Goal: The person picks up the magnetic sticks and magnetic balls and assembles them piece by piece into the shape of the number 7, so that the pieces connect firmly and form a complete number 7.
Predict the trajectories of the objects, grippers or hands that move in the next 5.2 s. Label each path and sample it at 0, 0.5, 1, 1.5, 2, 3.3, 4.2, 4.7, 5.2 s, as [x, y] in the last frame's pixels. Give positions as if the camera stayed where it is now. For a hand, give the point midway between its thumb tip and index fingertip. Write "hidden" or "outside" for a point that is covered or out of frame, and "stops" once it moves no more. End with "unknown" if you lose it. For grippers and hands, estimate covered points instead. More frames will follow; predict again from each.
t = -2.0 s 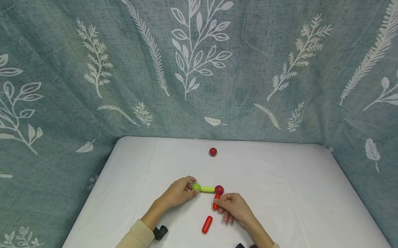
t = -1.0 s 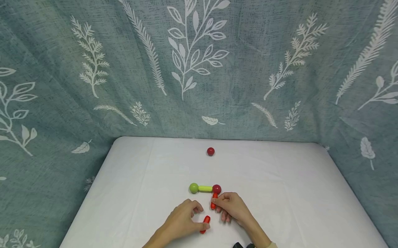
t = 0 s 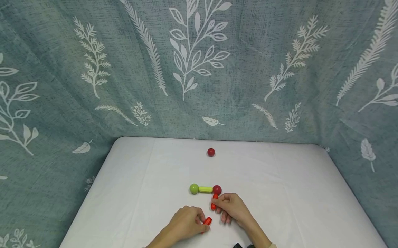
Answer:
red magnetic ball: [211, 152] [211, 152] [211, 152] [211, 152] [211, 152] [211, 152] [211, 152] [209, 152] [207, 164]
left hand: [211, 222] [212, 217] [214, 216] [214, 215] [214, 215] [211, 152] [215, 150] [213, 151] [212, 163]

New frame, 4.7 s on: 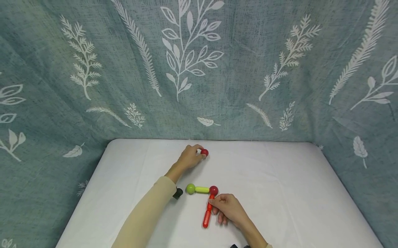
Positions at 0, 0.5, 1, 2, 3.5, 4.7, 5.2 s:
green magnetic ball: [190, 189] [190, 189] [190, 189] [190, 189] [190, 189] [194, 177] [196, 165]
green magnetic stick: [202, 189] [202, 189] [202, 189] [202, 189] [202, 189] [205, 179] [207, 165]
red magnetic ball: [213, 190] [213, 190] [213, 190] [213, 190] [213, 190] [216, 181] [216, 166]
red magnetic stick: [211, 203] [210, 203] [210, 202] [210, 202] [209, 203] [212, 192] [214, 175]
red magnetic stick: [206, 219] [206, 219] [206, 219] [206, 219] [206, 219] [207, 207] [211, 189]
red magnetic ball: [205, 153] [203, 165] [199, 185] [196, 230] [199, 233] [202, 219] [209, 201]
left hand: [209, 151] [208, 163] [204, 182] [202, 225] [198, 193] [201, 175] [203, 163]
right hand: [215, 200] [215, 201] [215, 201] [214, 200] [213, 201] [216, 191] [218, 175]

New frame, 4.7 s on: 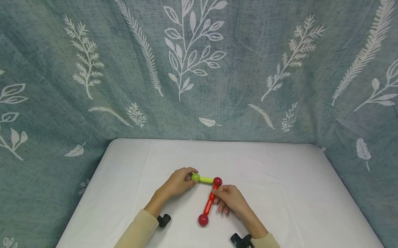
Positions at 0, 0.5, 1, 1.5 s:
green magnetic ball: [195, 178] [197, 166] stops
green magnetic stick: [206, 180] [208, 166] stops
red magnetic ball: [217, 182] [218, 166] stops
red magnetic stick: [213, 192] [215, 176] stops
red magnetic stick: [208, 207] [212, 190] [212, 187] [208, 186]
red magnetic ball: [203, 220] [210, 201] [210, 197] [204, 196]
left hand: [202, 176] [204, 164] stops
right hand: [217, 191] [220, 176] [219, 173] [217, 173]

